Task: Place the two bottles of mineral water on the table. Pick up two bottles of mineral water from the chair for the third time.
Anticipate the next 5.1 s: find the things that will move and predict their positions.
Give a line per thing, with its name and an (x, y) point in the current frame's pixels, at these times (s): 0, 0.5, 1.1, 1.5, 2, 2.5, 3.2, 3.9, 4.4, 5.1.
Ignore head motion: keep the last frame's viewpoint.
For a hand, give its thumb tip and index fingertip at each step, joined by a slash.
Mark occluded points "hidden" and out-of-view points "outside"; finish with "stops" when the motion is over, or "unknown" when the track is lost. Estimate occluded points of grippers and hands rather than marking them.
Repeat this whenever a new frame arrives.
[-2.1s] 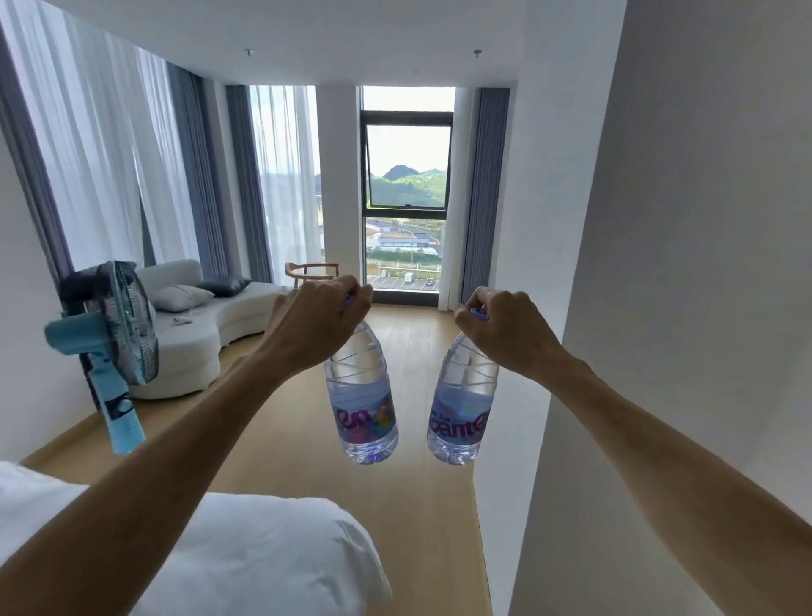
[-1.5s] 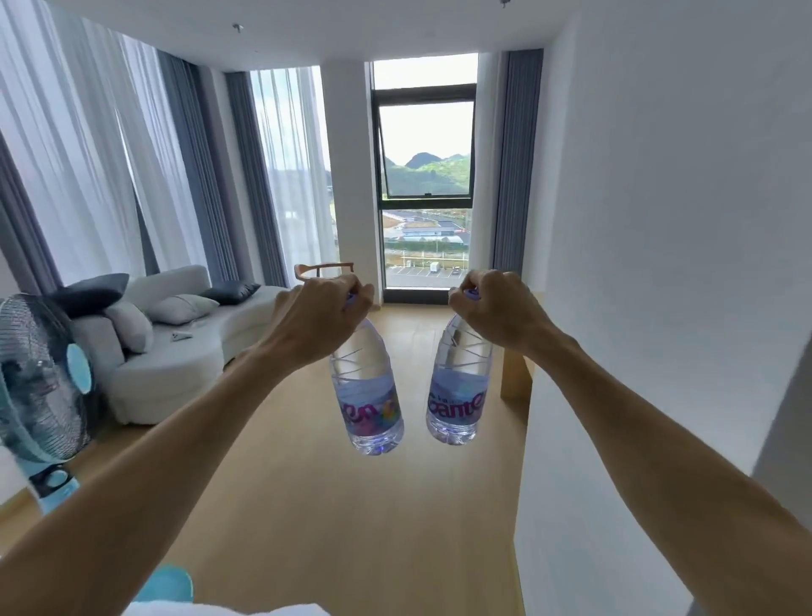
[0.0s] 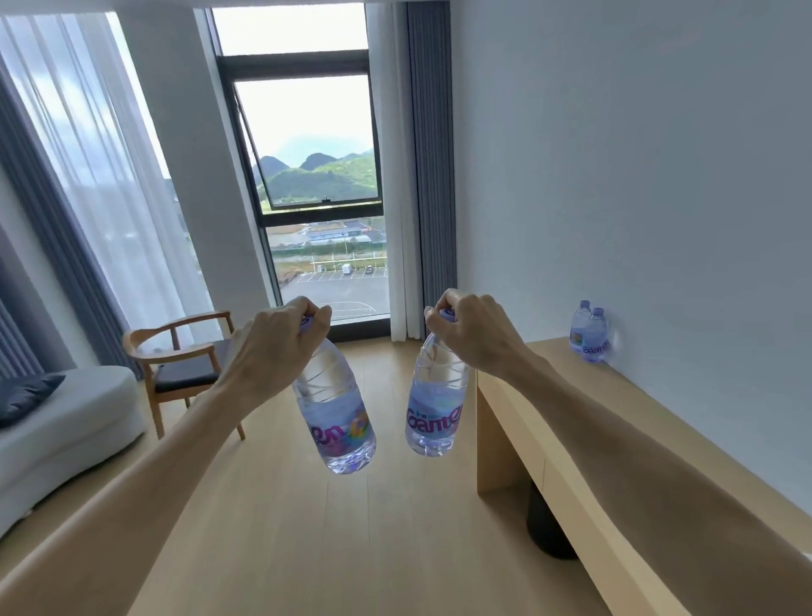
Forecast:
water bottle with colorful label: (332, 405) (387, 314) (461, 272) (523, 279) (577, 296) (599, 322) (600, 325) (596, 315) (596, 315) hidden
water bottle with blue label: (436, 391) (442, 315) (495, 282) (557, 290) (601, 307) (614, 327) (615, 333) (612, 329) (612, 329) hidden
left hand: (328, 307)/(313, 329) (384, 259)/(377, 273) (471, 241)/(464, 250) (535, 256)/(527, 263) (593, 285)/(586, 290) (620, 316)/(618, 318) (611, 326)/(620, 319) (617, 295)/(620, 296) (643, 249)/(646, 248) (577, 299)/(573, 297)
right hand: (429, 309)/(437, 321) (444, 269)/(452, 281) (510, 256)/(515, 266) (577, 270)/(581, 279) (620, 299)/(624, 305) (628, 325)/(634, 328) (623, 334)/(634, 332) (628, 316)/(640, 319) (650, 283)/(660, 287) (529, 381)/(536, 394)

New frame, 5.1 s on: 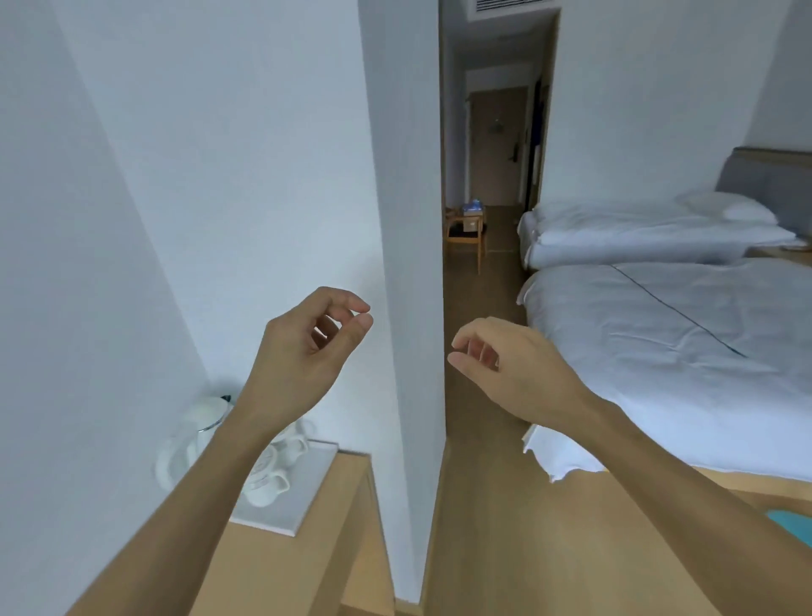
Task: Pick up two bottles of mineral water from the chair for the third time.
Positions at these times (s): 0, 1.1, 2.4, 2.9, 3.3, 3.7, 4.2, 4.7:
left hand: (365, 317)/(369, 315) (514, 201)/(514, 200) (484, 168)/(485, 168) (491, 164)/(491, 163) (493, 160)/(493, 160) (486, 160)/(487, 159) stops
right hand: (452, 355)/(454, 349) (551, 227)/(552, 229) (502, 183)/(502, 184) (507, 176)/(507, 177) (508, 173)/(507, 174) (500, 170)/(500, 170) stops

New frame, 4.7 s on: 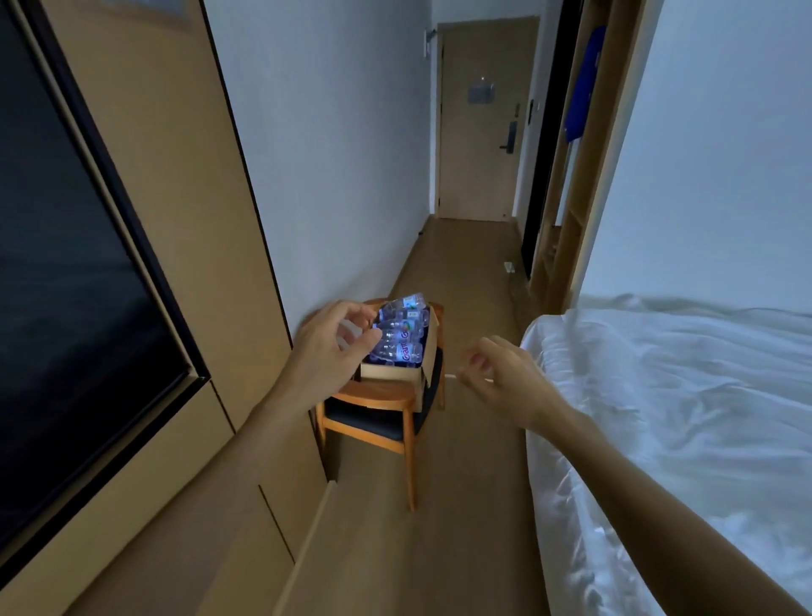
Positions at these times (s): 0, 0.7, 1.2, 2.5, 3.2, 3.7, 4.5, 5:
water bottle with blue and pink label: hidden (396, 353) (396, 353) (396, 353) (399, 349) (404, 331) (392, 253) (420, 334)
water bottle with blue label: hidden (395, 338) (395, 338) (395, 338) (400, 331) (409, 314) (377, 235) (340, 283)
left hand: (377, 330)/(376, 318) (398, 242)/(398, 239) (393, 247)/(392, 245) (372, 343)/(365, 352) (373, 333)/(373, 347) (382, 322)/(383, 330) (357, 222)/(368, 248) (371, 240)/(394, 303)
right hand: (457, 368)/(459, 363) (445, 277)/(447, 278) (436, 267)/(435, 269) (370, 329)/(366, 331) (373, 326)/(376, 321) (389, 304)/(392, 302) (332, 219)/(338, 228) (226, 241)/(244, 256)

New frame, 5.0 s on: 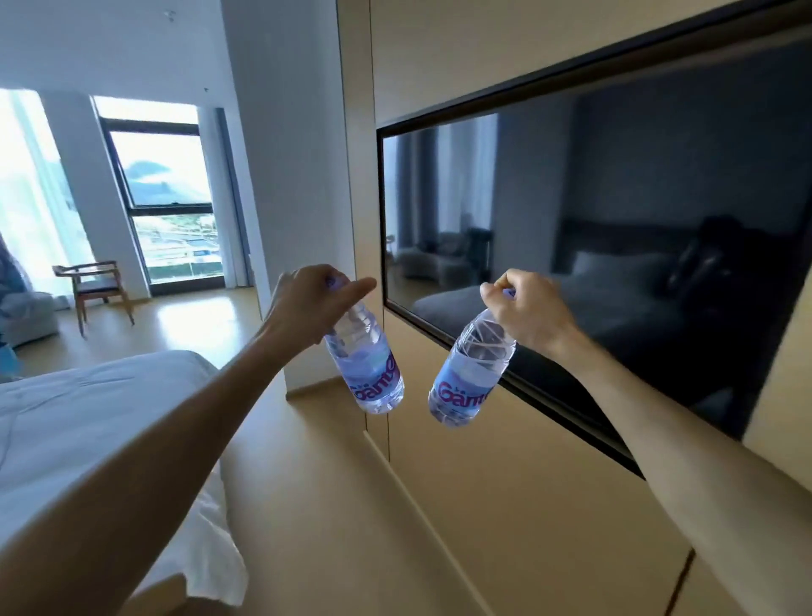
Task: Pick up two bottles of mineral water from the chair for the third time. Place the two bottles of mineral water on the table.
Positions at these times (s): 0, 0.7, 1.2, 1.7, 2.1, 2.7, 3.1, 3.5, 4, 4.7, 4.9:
water bottle with blue and pink label: (363, 354) (296, 288) (268, 271) (235, 259) (213, 249) (191, 243) (182, 237) (179, 237) (179, 232) (183, 226) (188, 227)
water bottle with blue label: (472, 363) (365, 279) (319, 269) (274, 257) (251, 247) (224, 241) (211, 235) (206, 235) (201, 231) stops
left hand: (373, 277)/(350, 296) (288, 233)/(287, 243) (259, 225)/(257, 230) (222, 220)/(222, 225) (206, 216)/(203, 220) (183, 215)/(181, 214) (174, 213)/(173, 212) (173, 215)/(172, 214) (173, 211)/(173, 212) (178, 211)/(178, 212) (183, 212)/(183, 213)
right hand: (485, 286)/(499, 307) (362, 234)/(365, 238) (317, 234)/(315, 233) (274, 226)/(273, 226) (249, 221)/(248, 221) (221, 219)/(221, 218) (210, 216)/(210, 215) stops

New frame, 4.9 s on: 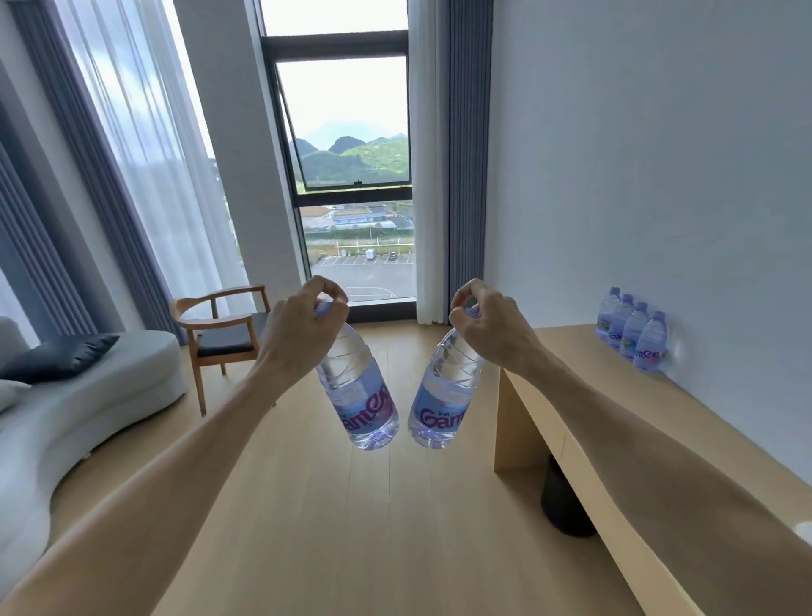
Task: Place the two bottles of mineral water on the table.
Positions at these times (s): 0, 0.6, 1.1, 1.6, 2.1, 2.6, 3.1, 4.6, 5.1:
water bottle with blue and pink label: (357, 382) (408, 294) (466, 259) (523, 264) (594, 284) (645, 317) (661, 331) stops
water bottle with blue label: (447, 385) (462, 300) (504, 267) (564, 276) (631, 302) (671, 332) (683, 344) (680, 354) (680, 354)
left hand: (338, 295)/(340, 298) (399, 245)/(401, 248) (466, 226)/(466, 230) (529, 238)/(528, 242) (608, 266)/(602, 269) (668, 305)/(666, 309) (678, 324)/(680, 325) (690, 268)/(694, 267) (707, 212)/(708, 212)
right hand: (455, 309)/(454, 304) (467, 257)/(467, 255) (520, 240)/(519, 239) (586, 252)/(585, 253) (655, 286)/(655, 288) (694, 323)/(696, 326) (698, 336)/(702, 339) (690, 304)/(710, 306) (709, 266)/(728, 266)

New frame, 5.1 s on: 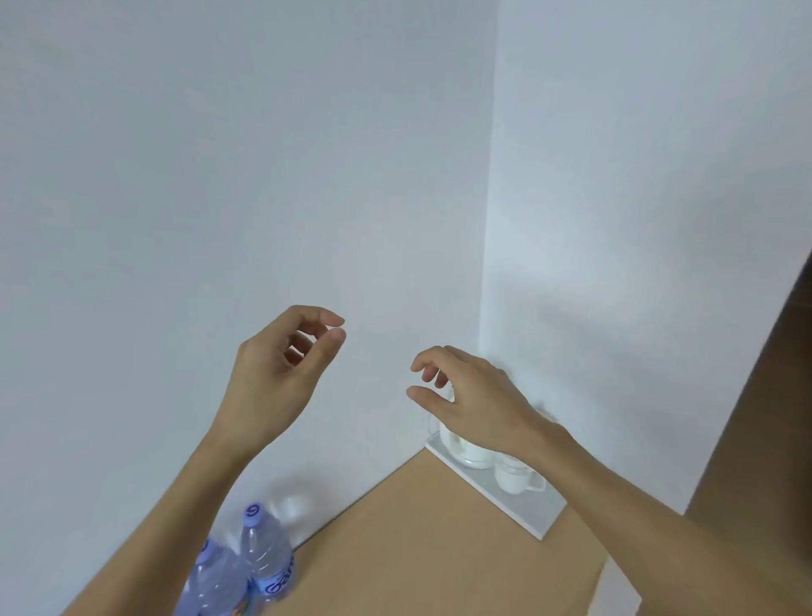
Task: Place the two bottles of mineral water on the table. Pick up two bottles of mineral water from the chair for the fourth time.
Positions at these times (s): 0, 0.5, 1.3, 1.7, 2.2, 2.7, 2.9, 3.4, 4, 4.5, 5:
left hand: (336, 332)/(342, 329) outside outside outside outside outside outside outside outside outside outside
right hand: (412, 388)/(414, 372) outside outside outside outside outside outside outside outside outside outside

